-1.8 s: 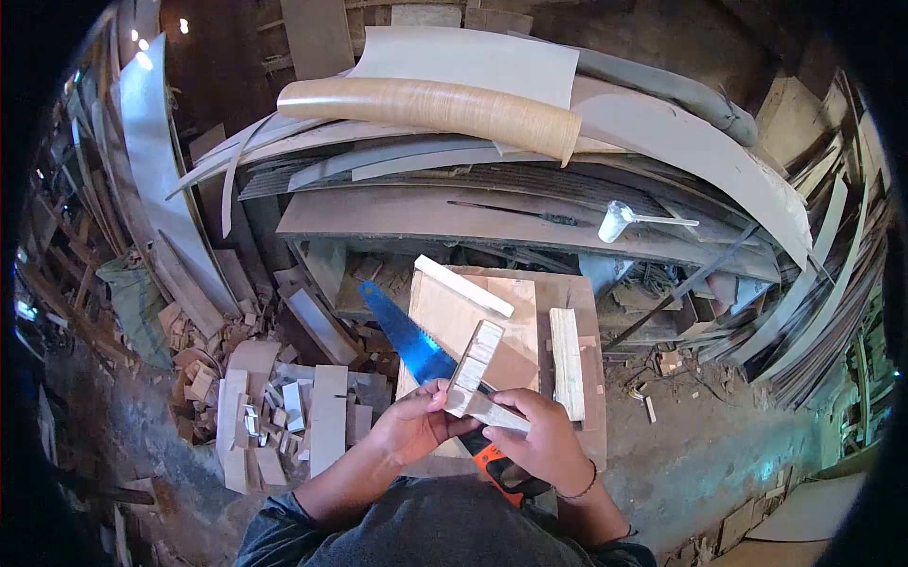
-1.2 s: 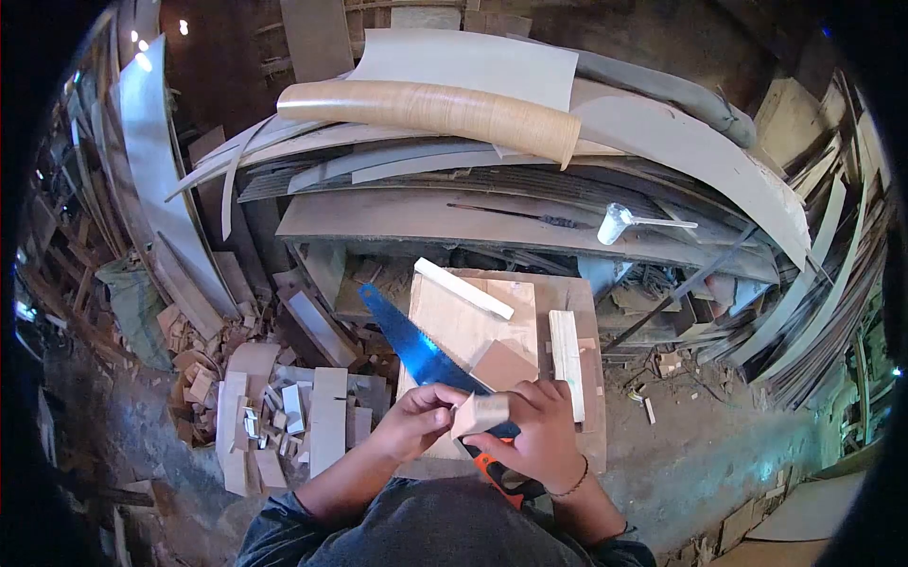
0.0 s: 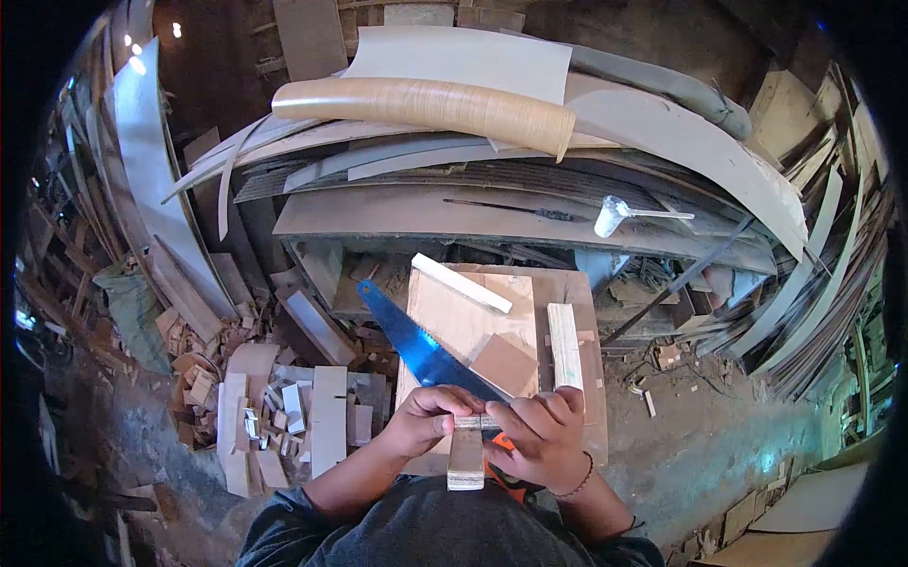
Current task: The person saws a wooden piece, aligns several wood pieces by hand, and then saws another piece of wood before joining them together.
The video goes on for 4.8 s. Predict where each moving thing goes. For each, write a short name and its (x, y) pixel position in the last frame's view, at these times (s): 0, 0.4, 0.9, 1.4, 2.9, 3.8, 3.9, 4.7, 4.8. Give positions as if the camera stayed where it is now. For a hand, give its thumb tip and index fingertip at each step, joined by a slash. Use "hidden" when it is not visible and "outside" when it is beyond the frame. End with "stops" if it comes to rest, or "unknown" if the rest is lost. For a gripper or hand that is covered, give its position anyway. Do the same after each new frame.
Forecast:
short plywood block: (465, 456) (471, 419) (441, 371) (419, 360) (427, 371) (449, 372) (448, 371) (448, 365) (446, 363)
pale plywood strip piece: (480, 421) (492, 409) (492, 389) (471, 373) (488, 392) (511, 396) stops
green patterned pencil: hidden hidden hidden (558, 424) (601, 423) (511, 451) stops
left hand: (448, 426)/(463, 416) (451, 426)/(466, 405) (449, 399)/(451, 388) (424, 380)/(434, 373) (433, 398)/(446, 386) (460, 407)/(466, 389) (460, 406)/(466, 387) (458, 400)/(466, 382) (457, 397)/(464, 381)
right hand: (485, 446)/(495, 410) (479, 437)/(494, 405) (517, 393)/(532, 370) (562, 406)/(567, 403) (581, 414)/(592, 418) (487, 437)/(493, 424) (487, 435)/(492, 424) stops

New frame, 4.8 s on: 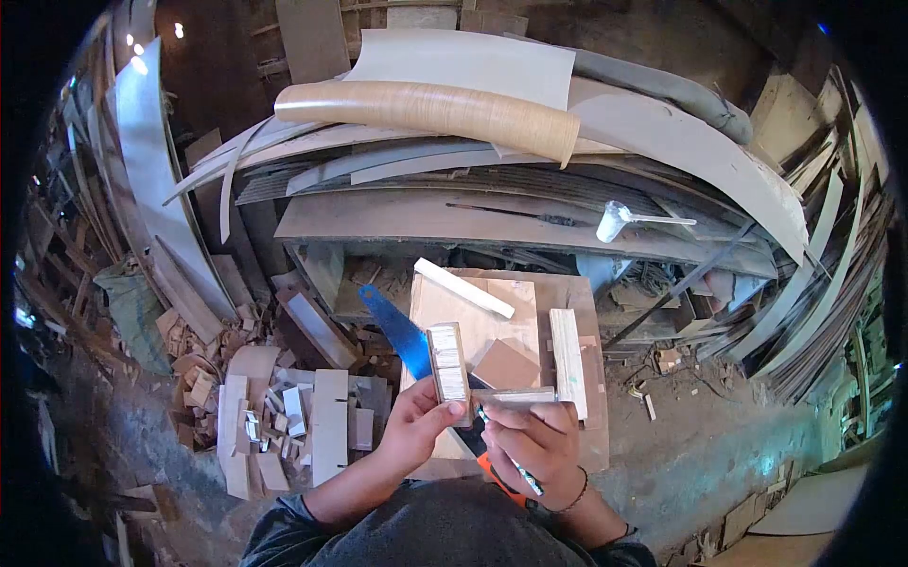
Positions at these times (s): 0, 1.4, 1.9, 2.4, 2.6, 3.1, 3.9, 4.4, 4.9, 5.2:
short plywood block: (450, 370) (448, 362) (445, 366) (442, 373) (446, 375) (450, 375) (450, 368) (418, 357) (435, 376) (441, 382)
pale plywood strip piece: (512, 397) (510, 388) (503, 398) (507, 404) (508, 406) (512, 404) (512, 398) (476, 384) (485, 406) (511, 421)
green patterned pencil: (512, 456) (509, 446) (511, 471) (512, 466) (508, 471) (512, 463) (511, 460) (563, 387) hidden hidden
left hand: (460, 404)/(468, 388) (457, 396)/(466, 379) (450, 399)/(458, 375) (451, 410)/(459, 385) (454, 410)/(459, 390) (457, 410)/(463, 391) (459, 403)/(465, 385) (423, 380)/(431, 377) (436, 397)/(443, 394) (445, 406)/(454, 392)
right hand: (497, 439)/(496, 436) (487, 429)/(489, 425) (483, 456)/(483, 454) (491, 447)/(493, 449) (487, 449)/(488, 451) (491, 444)/(495, 449) (489, 441)/(494, 443) (556, 406)/(568, 401) (520, 409)/(531, 386) (512, 435)/(519, 409)

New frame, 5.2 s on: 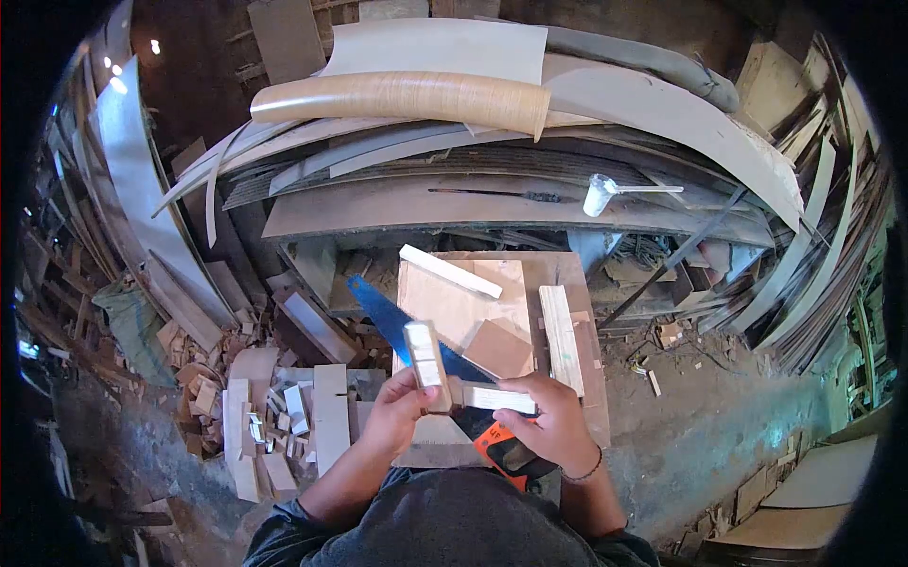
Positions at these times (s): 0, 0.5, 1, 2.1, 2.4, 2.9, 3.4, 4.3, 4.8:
hand saw with orange handle: (455, 369) (455, 369) (455, 369) (455, 369) (455, 369) (474, 404) (457, 396) (444, 353) (453, 334)
short plywood block: (427, 364) (472, 353) (534, 367) (551, 377) (558, 381) stops
pale plywood strip piece: (498, 400) (524, 415) (532, 416) (530, 421) (516, 421) (446, 399) (397, 386) (375, 358) (391, 367)
left hand: (431, 389)/(440, 374) (470, 367)/(477, 367) (536, 397)/(526, 380) (531, 380)/(517, 378) (503, 440)/(525, 421) (442, 414)/(450, 411) (405, 413)/(384, 396) (373, 377)/(365, 364) (396, 384)/(386, 364)
right hand: (500, 415)/(506, 388) (545, 421)/(558, 414) (538, 440)/(565, 420) (528, 455)/(559, 428) (514, 445)/(543, 432) (535, 482)/(523, 461) (507, 487)/(523, 471) (495, 467)/(501, 464) (492, 456)/(495, 456)

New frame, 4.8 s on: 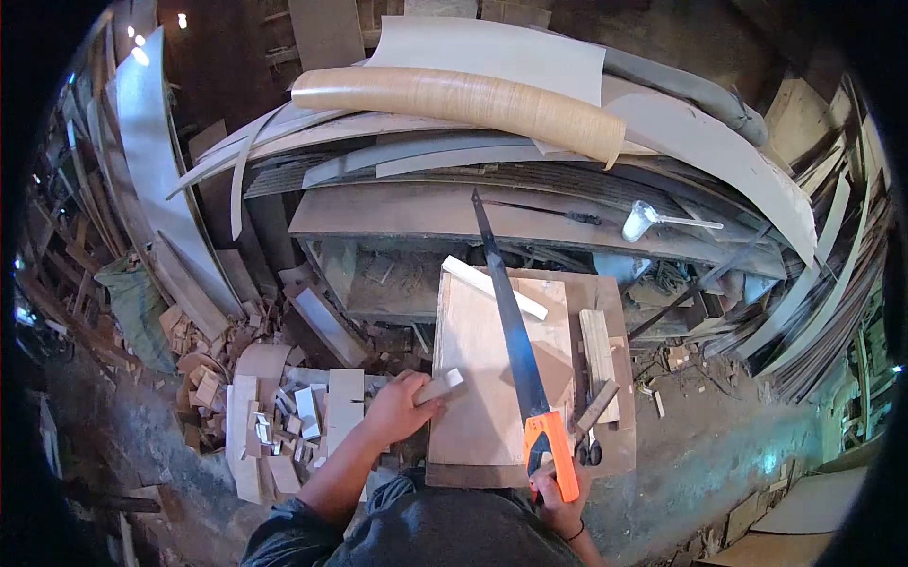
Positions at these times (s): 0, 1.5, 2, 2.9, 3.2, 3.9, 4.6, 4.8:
hand saw with orange handle: (522, 363) (462, 386) stops
pale plywood strip piece: (437, 387) (445, 365) stops
left hand: (442, 405)/(431, 383) (444, 374)/(442, 373) (447, 373)/(446, 370) (434, 378)/(442, 368) (446, 377)/(442, 370) (446, 373)/(432, 368) (446, 373)/(439, 368) (449, 372)/(432, 370)
right hand: (538, 480)/(541, 480) (490, 480)/(501, 477) stops

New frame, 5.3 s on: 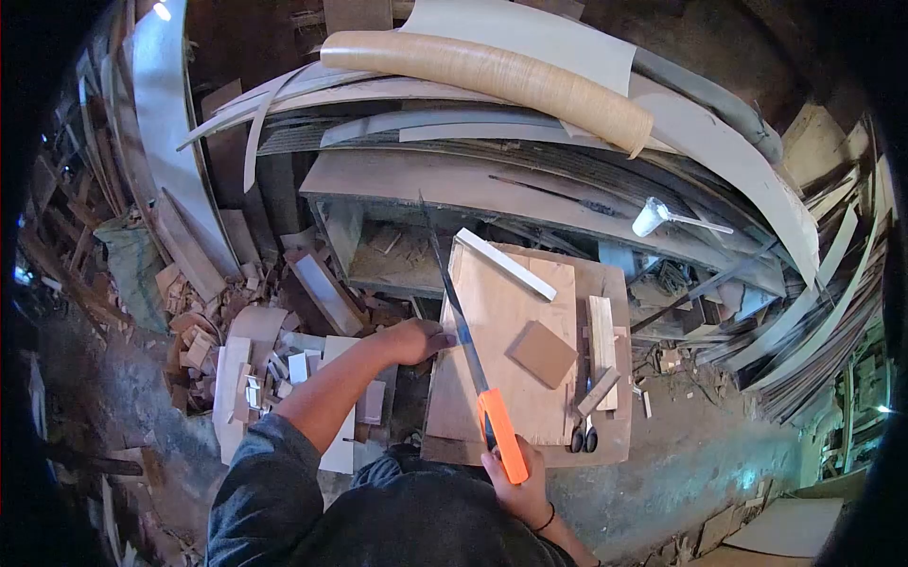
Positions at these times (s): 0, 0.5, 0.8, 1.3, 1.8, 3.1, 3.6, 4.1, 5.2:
hand saw with orange handle: (472, 357) (478, 372) (478, 372) (483, 377) (466, 339) (485, 393) (490, 397) (474, 347) (490, 394)
right hand: (487, 457)/(497, 457) (495, 474)/(503, 473) (495, 473)/(504, 473) (498, 465)/(509, 465) (476, 428)/(487, 430) (504, 492)/(513, 492) (516, 507)/(528, 507) (492, 443)/(502, 443) (517, 500)/(527, 499)

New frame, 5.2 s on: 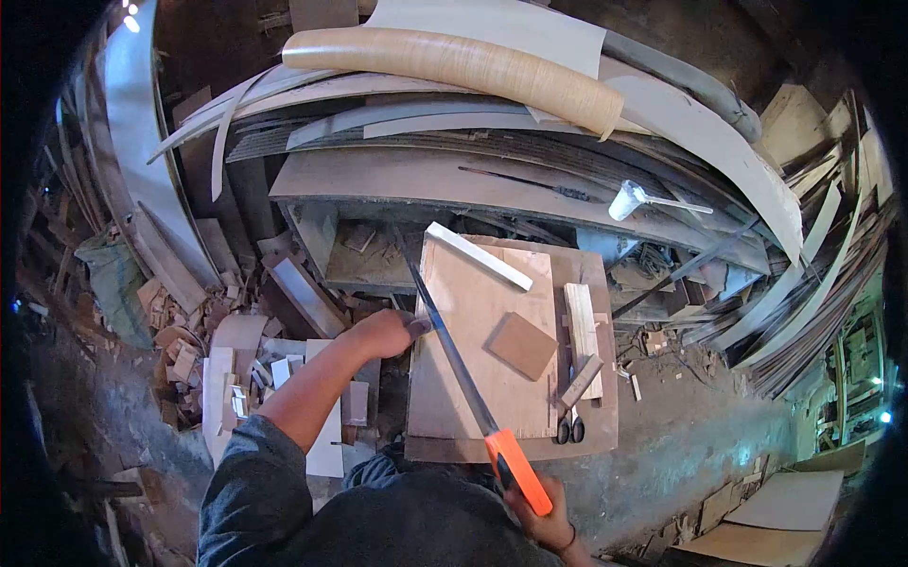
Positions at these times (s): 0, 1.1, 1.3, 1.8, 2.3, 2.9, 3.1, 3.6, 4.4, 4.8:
hand saw with orange handle: (468, 390) (460, 359) (450, 344) (444, 326) (442, 325) (438, 330) (437, 328) (470, 397) (449, 346) (494, 424)
pale plywood strip piece: (420, 325) (418, 326) (419, 324) (419, 333) (424, 330) (421, 344) stops
left hand: (427, 321)/(409, 332) (426, 323)/(413, 332) (422, 324)/(408, 333) (425, 334)/(413, 333) (430, 331)/(413, 336) (425, 343)/(407, 331) stops
right hand: (504, 497)/(514, 495) (493, 460)/(500, 459) (478, 442)/(486, 442) (471, 425)/(478, 426) (465, 424)/(471, 423) (459, 424)/(465, 422) (458, 423)/(470, 425) (499, 501)/(510, 495) (477, 443)/(487, 441) (539, 538)/(546, 531)

